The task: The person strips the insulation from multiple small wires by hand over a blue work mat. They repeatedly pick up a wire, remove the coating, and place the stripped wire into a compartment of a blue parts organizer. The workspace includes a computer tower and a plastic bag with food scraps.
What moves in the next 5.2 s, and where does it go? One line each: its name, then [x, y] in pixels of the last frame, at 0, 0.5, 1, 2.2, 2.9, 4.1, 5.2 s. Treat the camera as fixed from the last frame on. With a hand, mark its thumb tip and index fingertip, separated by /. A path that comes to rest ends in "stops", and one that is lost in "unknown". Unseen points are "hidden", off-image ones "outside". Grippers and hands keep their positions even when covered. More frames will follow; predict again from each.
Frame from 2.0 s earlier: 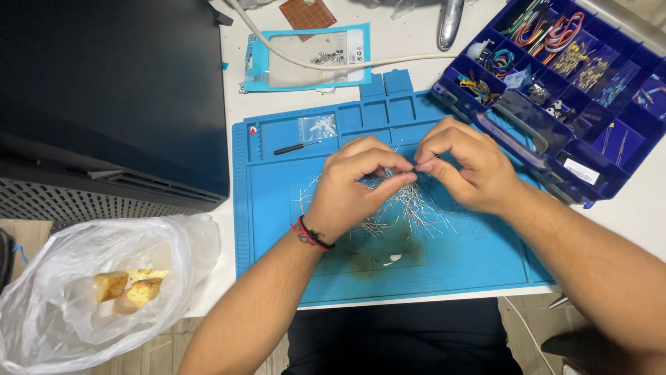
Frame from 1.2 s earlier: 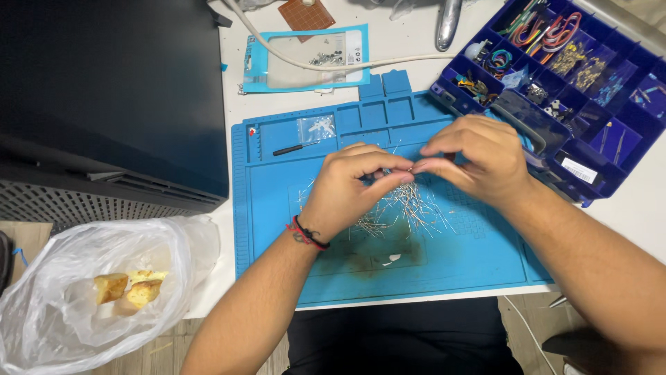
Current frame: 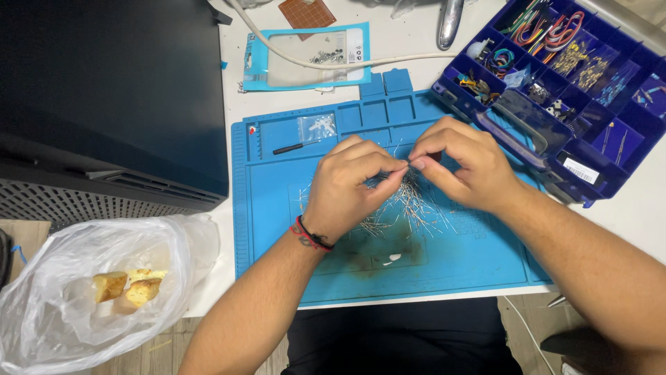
left hand: [403, 166]/[406, 167] [403, 165]/[406, 166] [403, 161]/[403, 151] [407, 171]/[411, 170] [406, 165]/[410, 160] [404, 160]/[405, 158] [394, 153]/[389, 160]
right hand: [412, 156]/[410, 157] [412, 156]/[411, 157] [417, 147]/[417, 133] [413, 160]/[410, 163] [411, 161]/[412, 156] [418, 152]/[415, 153] [616, 35]/outside

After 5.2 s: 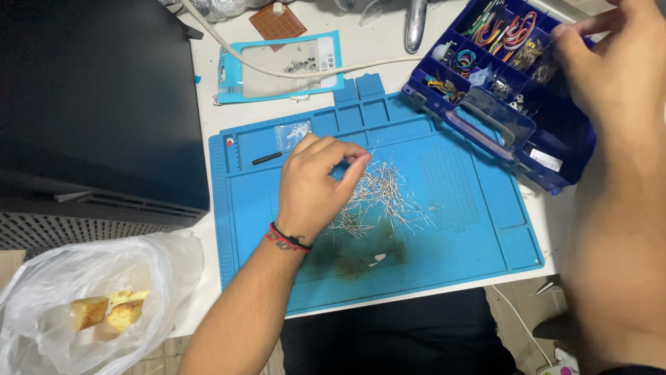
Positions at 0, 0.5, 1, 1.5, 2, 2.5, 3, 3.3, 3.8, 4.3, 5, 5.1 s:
small thin wire component: hidden hidden hidden hidden [370, 157] [375, 164] [380, 167] [375, 166] [383, 172] stops
left hand: [367, 155]/[362, 163] [323, 134]/[337, 137] [326, 157]/[330, 149] [344, 168]/[341, 154] [362, 156]/[362, 155] [367, 162]/[369, 161] [373, 167]/[376, 168] [368, 164]/[371, 165] [376, 169]/[379, 171] [383, 178]/[381, 164] [375, 172]/[374, 175] [377, 170]/[377, 174]
right hand: [564, 32]/outside [556, 38]/[582, 0] [379, 158]/[365, 145] [367, 155]/[370, 152] [373, 159]/[375, 150] [380, 162]/[383, 161] [386, 159]/[390, 160] [414, 146]/[418, 143] [386, 169]/[393, 166] [391, 161]/[396, 161] [384, 168]/[385, 162] [383, 166]/[385, 164]

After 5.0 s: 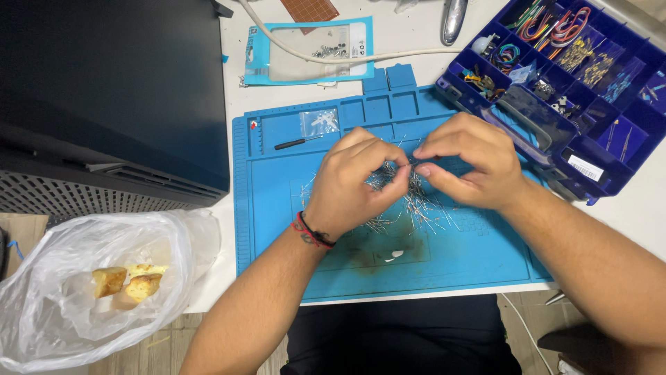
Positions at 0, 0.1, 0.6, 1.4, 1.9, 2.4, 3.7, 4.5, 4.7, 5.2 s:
small thin wire component: [413, 162] [414, 163] [419, 161] [418, 170] [416, 175] [416, 172] [414, 169] [443, 133] hidden hidden
left hand: [406, 165]/[405, 168] [408, 164]/[408, 168] [412, 165]/[413, 163] [416, 178]/[419, 172] [411, 183]/[414, 178] [410, 182]/[412, 177] [410, 176]/[414, 170] [408, 171]/[413, 151] [406, 161]/[410, 147] [379, 137]/[385, 129]
right hand: [415, 162]/[417, 156] [415, 160]/[416, 158] [419, 156]/[420, 157] [420, 169]/[418, 167] [417, 171]/[415, 172] [418, 171]/[417, 169] [416, 170]/[416, 165] [452, 130]/[456, 126] [592, 23]/[621, 7] [634, 15]/[647, 4]

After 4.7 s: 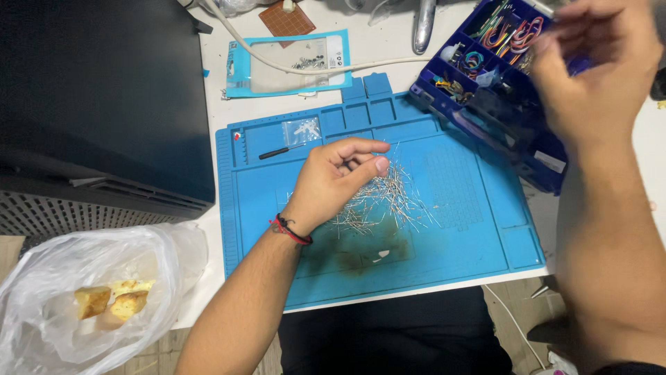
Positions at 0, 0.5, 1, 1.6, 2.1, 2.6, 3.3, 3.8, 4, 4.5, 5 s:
left hand: [386, 163]/[389, 150] [359, 142]/[364, 134] [335, 159]/[330, 164] [326, 161]/[329, 166] [387, 164]/[381, 163] [386, 161]/[379, 163] [384, 163]/[379, 166] [386, 165]/[380, 162] [388, 167]/[385, 159] [385, 165]/[387, 162] [388, 167]/[391, 164]
right hand: [543, 31]/[566, 16] [580, 23]/[591, 13] [450, 99]/[456, 92] [401, 157]/[401, 147] [391, 162]/[393, 156] [391, 166]/[391, 164] [389, 167]/[392, 165] [394, 158]/[397, 158] stops

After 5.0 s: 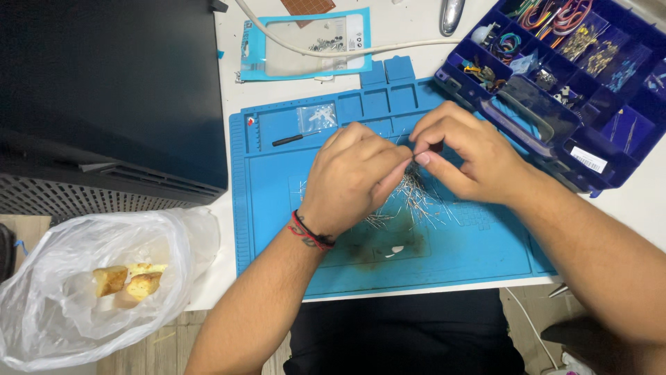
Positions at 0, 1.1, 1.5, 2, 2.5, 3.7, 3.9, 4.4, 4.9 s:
small thin wire component: [413, 155] [410, 152] [408, 151] [417, 136] hidden hidden hidden hidden hidden
left hand: [407, 159]/[411, 155] [404, 154]/[406, 145] [405, 155]/[406, 143] [405, 146]/[410, 133] [390, 140]/[398, 133] [343, 150]/[384, 106] [386, 140]/[381, 141] [381, 146]/[394, 136] [391, 160]/[394, 154]
right hand: [415, 152]/[414, 151] [407, 165]/[413, 121] [400, 172]/[407, 113] [411, 156]/[425, 102] [592, 29]/outside [414, 188]/[403, 167] [409, 191]/[397, 174] [404, 170]/[404, 170] [408, 163]/[406, 150]

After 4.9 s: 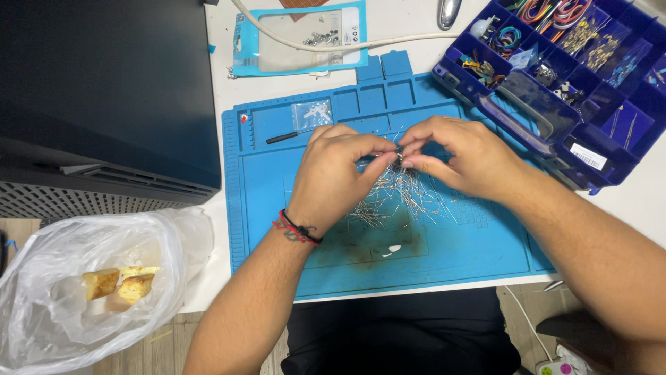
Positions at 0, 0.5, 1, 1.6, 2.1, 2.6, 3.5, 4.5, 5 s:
small thin wire component: [401, 155] [402, 148] [410, 144] [416, 149] [418, 153] stops
left hand: [389, 157]/[392, 150] [390, 151]/[393, 146] [394, 161]/[395, 145] [404, 161]/[407, 150] [410, 158]/[412, 149] [410, 164]/[416, 159] [412, 161]/[418, 157] [413, 163]/[416, 157] [409, 159]/[413, 155]
right hand: [406, 159]/[403, 146] [402, 156]/[406, 142] [415, 143]/[420, 146] [415, 144]/[416, 145] [416, 150]/[420, 150] [418, 154]/[420, 156] [418, 152]/[425, 153] stops

